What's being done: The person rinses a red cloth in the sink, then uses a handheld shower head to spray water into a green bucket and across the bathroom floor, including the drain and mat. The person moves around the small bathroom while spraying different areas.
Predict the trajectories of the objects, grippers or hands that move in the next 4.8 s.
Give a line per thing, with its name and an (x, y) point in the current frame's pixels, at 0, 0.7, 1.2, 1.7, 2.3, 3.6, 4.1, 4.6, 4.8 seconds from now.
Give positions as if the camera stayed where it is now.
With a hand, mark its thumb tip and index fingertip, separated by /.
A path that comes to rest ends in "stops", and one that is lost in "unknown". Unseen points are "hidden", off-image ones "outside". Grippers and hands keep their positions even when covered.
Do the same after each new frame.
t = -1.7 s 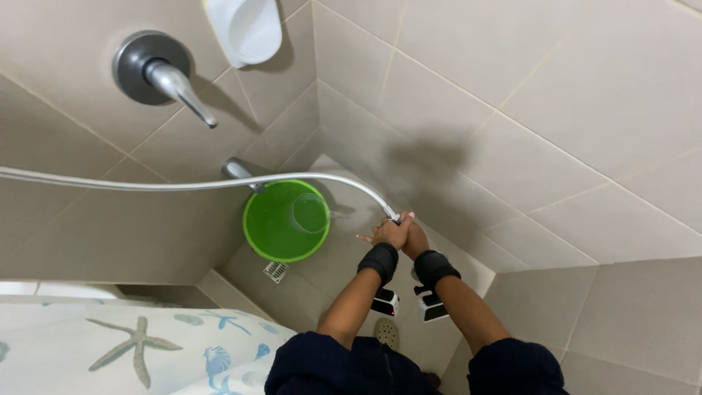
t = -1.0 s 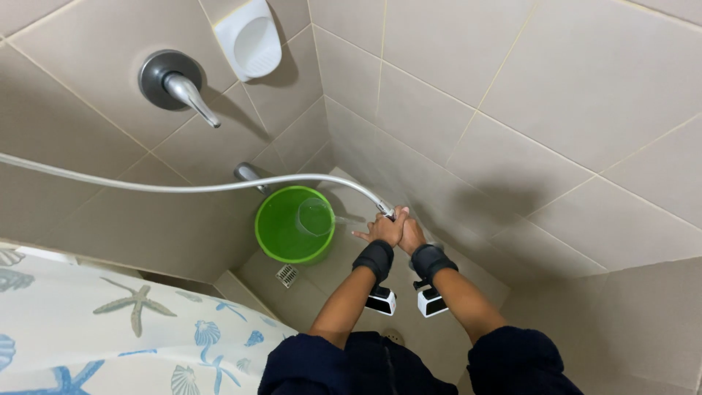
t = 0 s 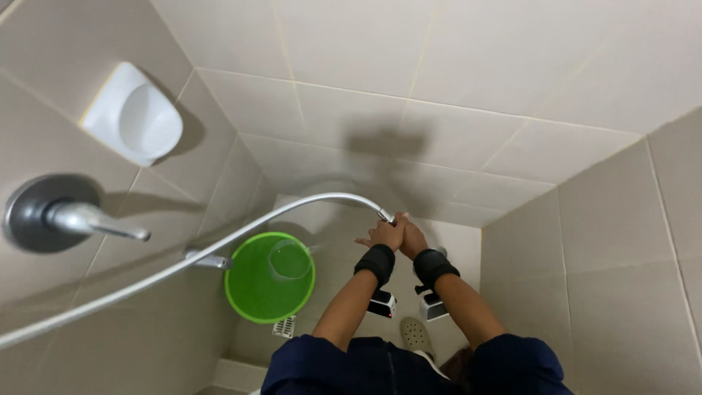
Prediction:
handheld shower head with hose: (409, 234) (486, 235) (518, 240) (454, 236) (451, 230) (423, 256) stops
left hand: (407, 215)/(389, 222) (490, 217)/(461, 217) (526, 219)/(499, 218) (456, 217)/(434, 221) (450, 209)/(427, 221) (420, 235)/(399, 250) stops
right hand: (391, 228)/(395, 221) (467, 226)/(475, 218) (497, 227)/(508, 218) (434, 229)/(442, 221) (431, 226)/(437, 219) (405, 254)/(408, 249) stops

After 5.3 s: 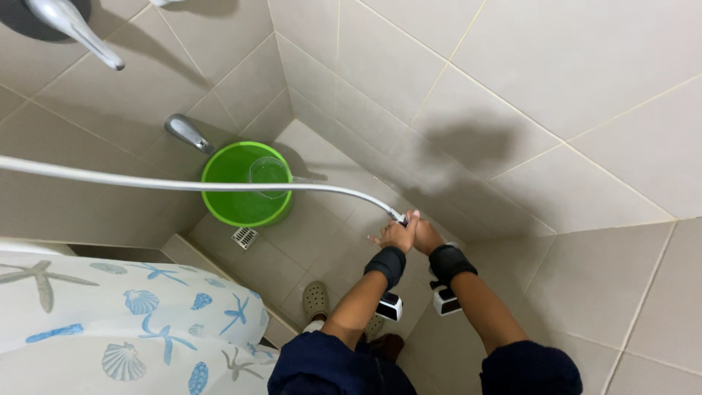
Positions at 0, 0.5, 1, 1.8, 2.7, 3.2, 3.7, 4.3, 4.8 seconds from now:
handheld shower head with hose: (420, 232) (431, 218) (432, 209) (440, 192) (435, 181) (423, 187) (389, 187) (358, 229) (328, 233)
left hand: (419, 213)/(393, 221) (431, 198)/(404, 205) (430, 189)/(401, 196) (438, 172)/(414, 175) (439, 161)/(419, 162) (427, 167)/(403, 164) (389, 164)/(371, 163) (362, 211)/(345, 203) (328, 214)/(312, 213)
right hand: (403, 226)/(406, 220) (415, 208)/(418, 204) (417, 205)/(420, 197) (423, 186)/(427, 181) (416, 169)/(424, 164) (406, 175)/(416, 167) (373, 173)/(382, 166) (346, 215)/(356, 207) (313, 223)/(319, 215)

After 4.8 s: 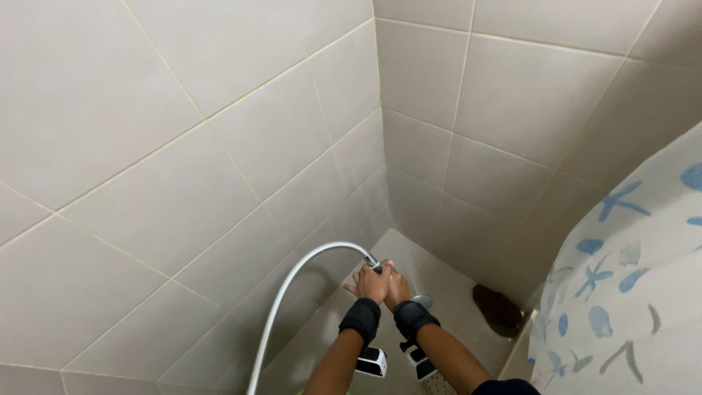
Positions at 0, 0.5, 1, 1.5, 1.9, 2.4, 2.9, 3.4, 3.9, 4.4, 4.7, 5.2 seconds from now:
handheld shower head with hose: (395, 283) (282, 329) outside (449, 339) (494, 360) (595, 352) (497, 265) (481, 269) (489, 251) (500, 216) (501, 204) (494, 193)
left hand: (392, 264)/(371, 267) (266, 314)/(248, 337) outside (448, 322)/(423, 329) (511, 344)/(482, 329) (614, 333)/(576, 321) (504, 248)/(475, 243) (484, 250)/(459, 251) (489, 234)/(468, 238) (495, 200)/(471, 214) (499, 188)/(478, 201) (495, 179)/(470, 188)
right hand: (377, 277)/(381, 267) (259, 341)/(257, 326) outside (429, 338)/(435, 329) (481, 339)/(489, 341) (573, 333)/(584, 334) (480, 253)/(488, 248) (464, 259)/(471, 255) (472, 245)/(476, 241) (480, 215)/(481, 209) (480, 206)/(480, 199) (477, 190)/(477, 189)

